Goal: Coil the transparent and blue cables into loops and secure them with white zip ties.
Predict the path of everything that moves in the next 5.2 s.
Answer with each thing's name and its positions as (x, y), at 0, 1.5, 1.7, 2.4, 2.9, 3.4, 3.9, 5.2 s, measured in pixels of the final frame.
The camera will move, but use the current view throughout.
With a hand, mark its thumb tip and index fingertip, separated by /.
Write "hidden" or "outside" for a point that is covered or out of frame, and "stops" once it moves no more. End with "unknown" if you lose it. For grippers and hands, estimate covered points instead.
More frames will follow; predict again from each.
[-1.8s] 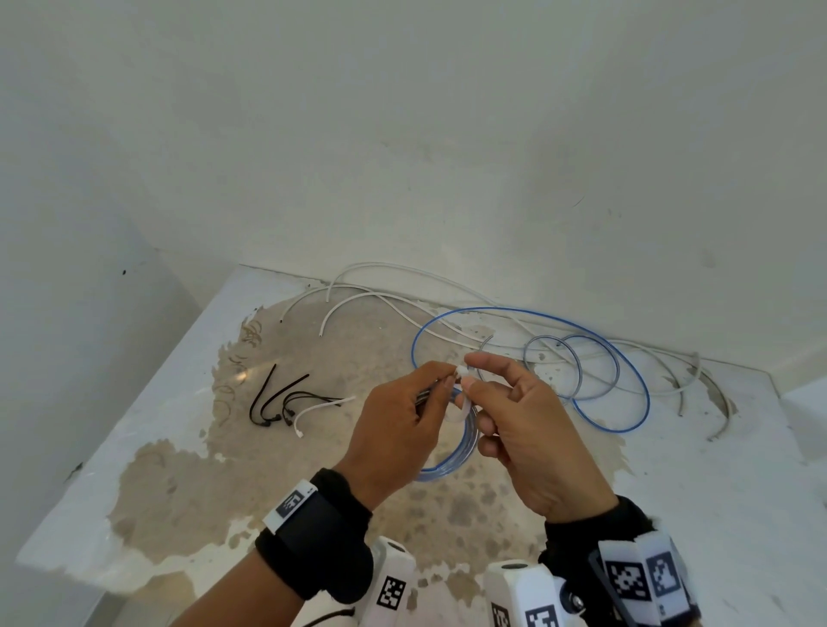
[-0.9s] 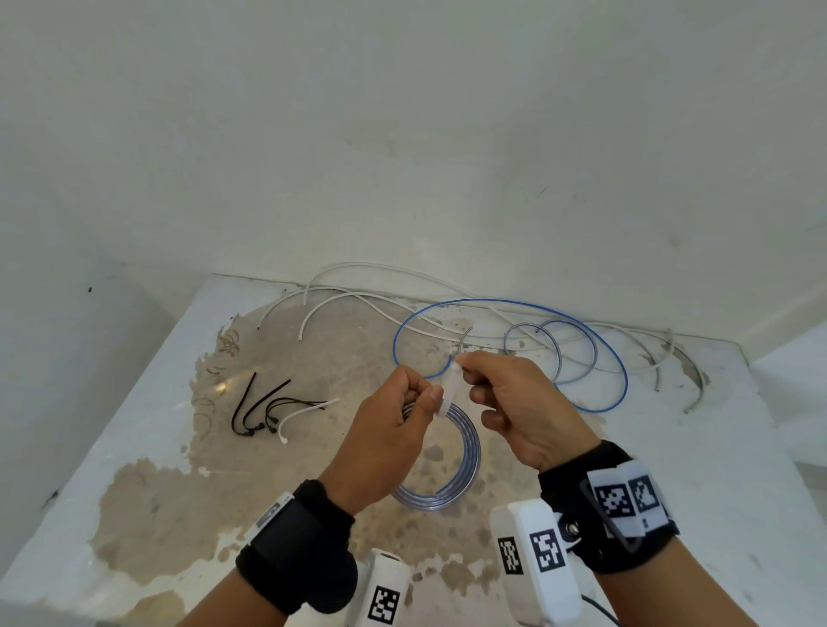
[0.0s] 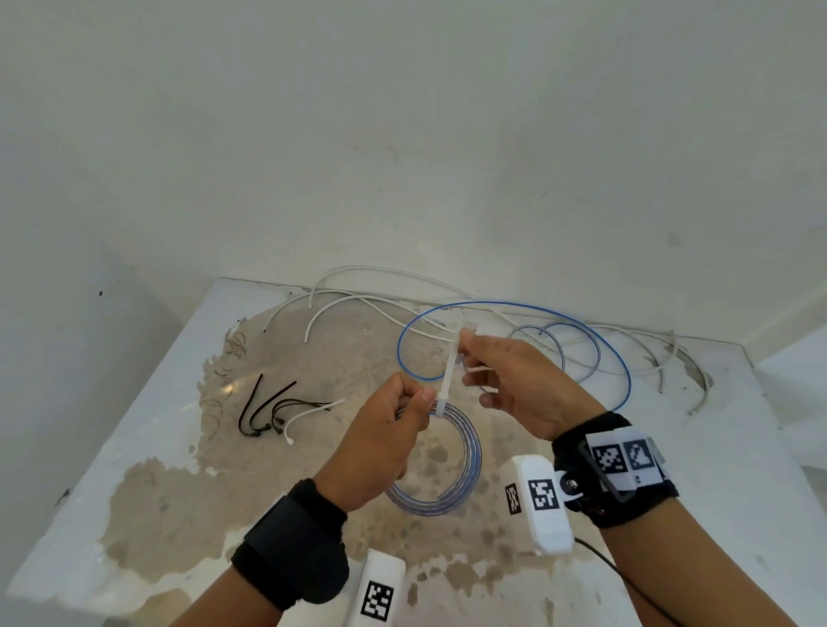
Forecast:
translucent blue coiled cable: (435, 459) (333, 469) (329, 465) (309, 455) (328, 469) (376, 460) (527, 443) (649, 483)
white zip tie: (448, 372) (382, 370) (378, 369) (351, 357) (366, 365) (392, 371) (533, 383) (648, 439)
left hand: (428, 389)/(424, 410) (342, 404)/(341, 417) (338, 402)/(334, 415) (308, 396)/(305, 413) (330, 407)/(319, 422) (377, 392)/(378, 407) (500, 416)/(519, 428) (481, 505)/(471, 454)
right hand: (457, 339)/(453, 358) (357, 369)/(355, 390) (350, 367)/(347, 381) (321, 356)/(318, 374) (342, 360)/(334, 380) (396, 464)/(388, 462) (589, 457)/(552, 441) (650, 505)/(648, 497)

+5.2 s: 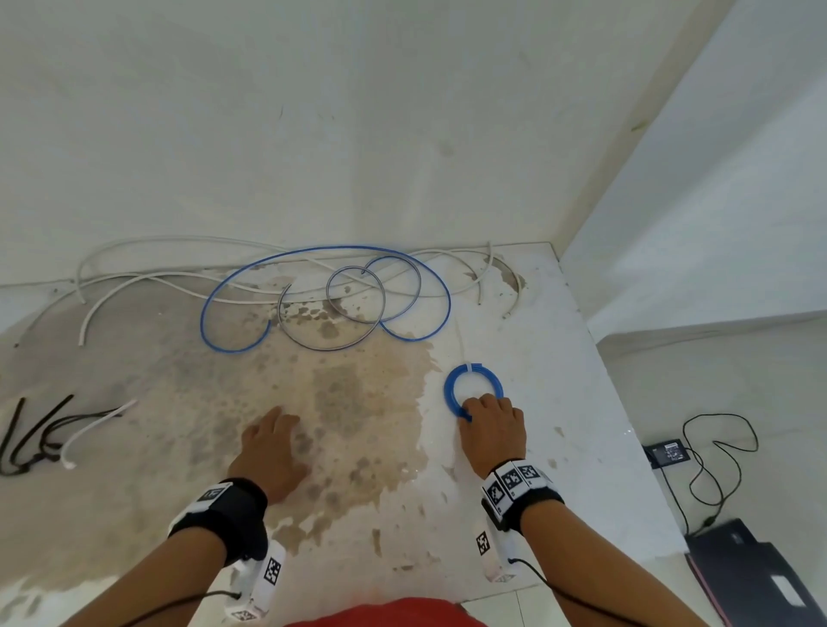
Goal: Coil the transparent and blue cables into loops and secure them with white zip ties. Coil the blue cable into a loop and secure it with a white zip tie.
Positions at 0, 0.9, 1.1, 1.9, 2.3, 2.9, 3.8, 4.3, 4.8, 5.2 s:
blue cable: (326, 282) (326, 282) (325, 281) (273, 301) (252, 328) (196, 370) (162, 457) (149, 462) (141, 462) (141, 472)
left hand: (307, 463)/(294, 415) (333, 402)/(341, 404) (328, 402)/(337, 405) (336, 351)/(325, 303) (285, 401)/(295, 404) (152, 437)/(157, 440) (108, 442)/(117, 463) (105, 437)/(120, 455) (98, 437)/(108, 466) (94, 437)/(96, 467)
right hand: (465, 412)/(467, 405) (401, 346)/(396, 340) (413, 341)/(408, 339) (317, 360)/(310, 360) (295, 351)/(300, 357) (222, 379)/(216, 398) (141, 419)/(136, 428) (90, 445)/(101, 453) (103, 430)/(115, 448) (102, 434)/(110, 443)

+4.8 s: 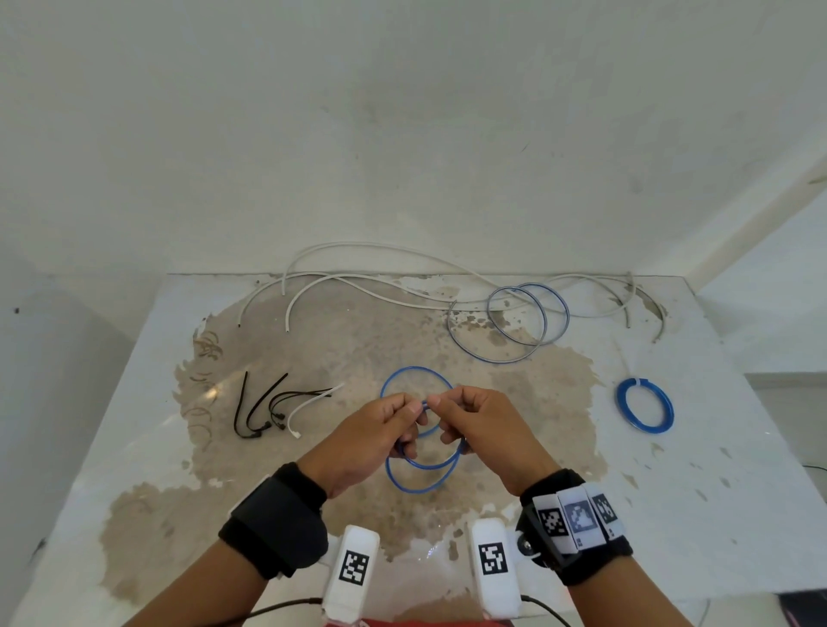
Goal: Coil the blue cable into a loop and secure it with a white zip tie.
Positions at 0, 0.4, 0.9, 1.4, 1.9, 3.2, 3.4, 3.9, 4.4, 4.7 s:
blue cable: (421, 430) (423, 439) (421, 394) (475, 381) (462, 410) (470, 453) (493, 440) (498, 449) (486, 437) (479, 440)
left hand: (416, 401)/(423, 427) (416, 401)/(420, 426) (386, 352)/(401, 365) (432, 358)/(447, 374) (456, 372)/(469, 401) (470, 387)/(482, 435) (459, 374)/(454, 404) (488, 398)/(501, 397) (475, 401)/(481, 408) (466, 399)/(473, 408)
right hand: (432, 394)/(433, 411) (433, 398)/(430, 407) (464, 388)/(446, 434) (516, 374)/(496, 366) (506, 407)/(485, 393) (486, 402)/(491, 436) (505, 394)/(520, 434) (502, 382)/(509, 423) (504, 382)/(486, 404) (496, 394)/(482, 401)

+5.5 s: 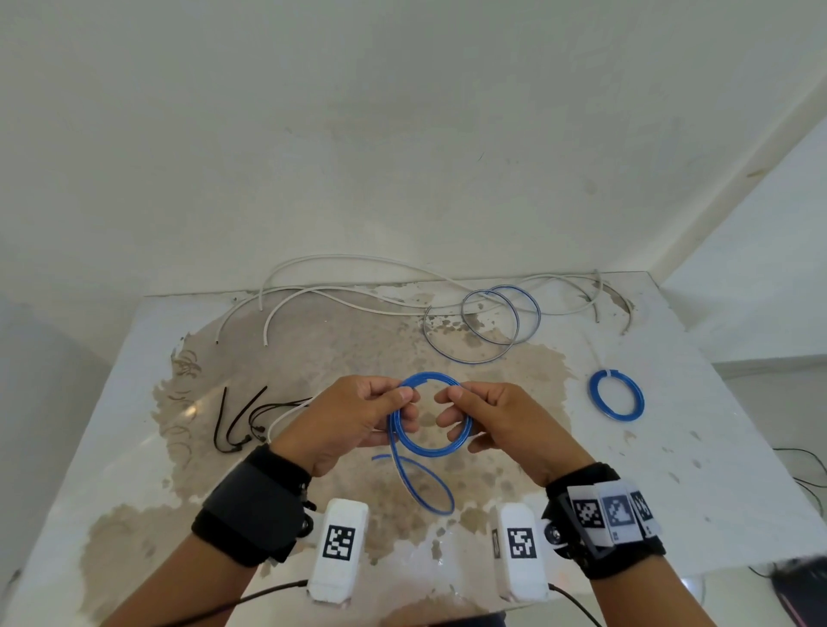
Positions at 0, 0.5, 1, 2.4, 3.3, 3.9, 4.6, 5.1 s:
blue cable: (430, 421) (411, 346) (415, 342) (425, 379) (423, 414) (429, 413) (444, 425) (436, 419)
left hand: (408, 387)/(421, 394) (380, 335)/(394, 332) (376, 335)/(392, 332) (394, 371)/(407, 373) (398, 392)/(410, 400) (399, 378)/(412, 400) (416, 385)/(430, 400) (415, 395)/(424, 401)
right hand: (453, 386)/(435, 397) (443, 408)/(426, 440) (475, 356)/(449, 352) (462, 367)/(441, 369) (449, 409)/(431, 424) (458, 407)/(442, 424) (468, 407)/(455, 423) (462, 398)/(444, 403)

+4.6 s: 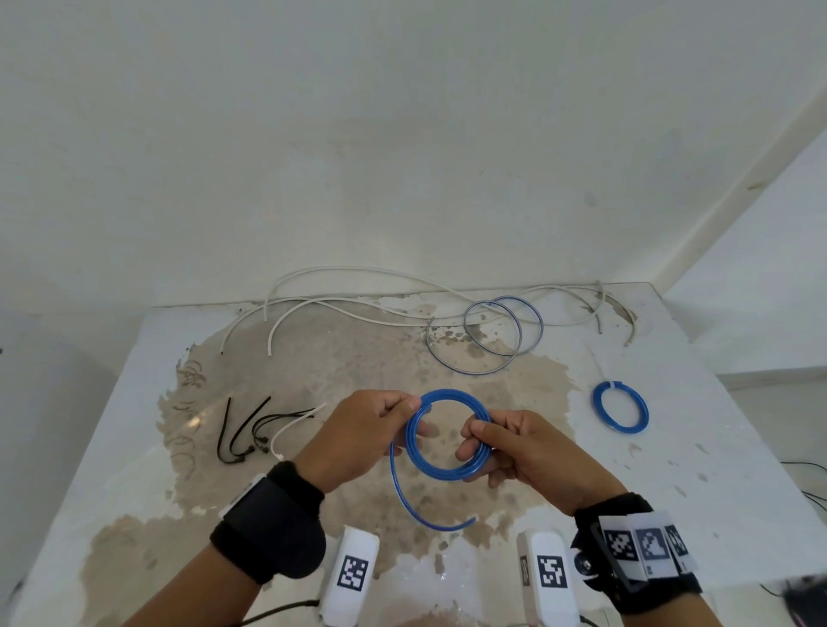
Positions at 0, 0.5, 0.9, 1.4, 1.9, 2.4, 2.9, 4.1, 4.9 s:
blue cable: (447, 437) (438, 431) (433, 415) (426, 397) (390, 341) (382, 330) (414, 371) (360, 326) (406, 386)
left hand: (418, 397)/(433, 412) (418, 407)/(427, 413) (406, 391)/(418, 398) (395, 375)/(409, 382) (360, 340)/(377, 342) (354, 333)/(368, 333) (386, 368)/(398, 371) (343, 335)/(352, 336) (378, 389)/(390, 391)
right hand: (471, 419)/(457, 435) (465, 410)/(446, 415) (460, 414)/(446, 423) (440, 416)/(437, 417) (439, 394)/(426, 395) (446, 383)/(426, 391) (452, 376)/(434, 369) (467, 395)/(434, 394) (466, 357)/(441, 355)

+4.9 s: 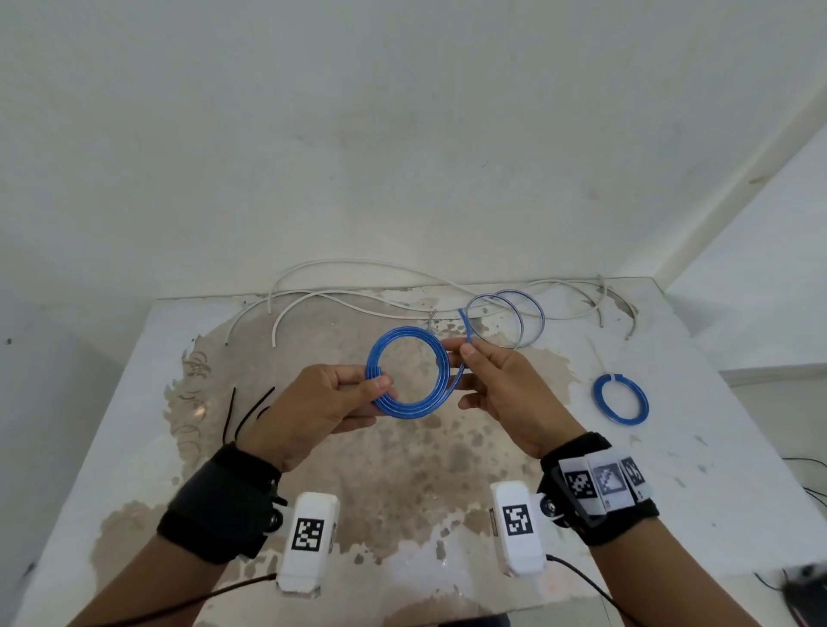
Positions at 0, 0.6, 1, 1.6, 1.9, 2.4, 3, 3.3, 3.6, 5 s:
blue cable: (410, 372) (420, 369) (422, 365) (432, 384) (412, 358) (393, 336) (408, 337) (423, 368) (418, 382) (465, 421)
left hand: (382, 375)/(394, 378) (388, 369)/(401, 372) (392, 367)/(407, 369) (403, 384)/(417, 384) (387, 366)/(399, 365) (369, 345)/(381, 345) (382, 345)/(398, 352) (400, 375)/(412, 382) (397, 386)/(406, 389) (454, 364)/(450, 386)
right hand: (468, 345)/(444, 343) (444, 367)/(431, 380) (456, 361)/(436, 373) (468, 366)/(445, 381) (485, 359)/(455, 372) (481, 361)/(463, 359) (493, 347)/(473, 341) (474, 340)/(453, 335) (458, 359)/(439, 364) (484, 394)/(471, 402)

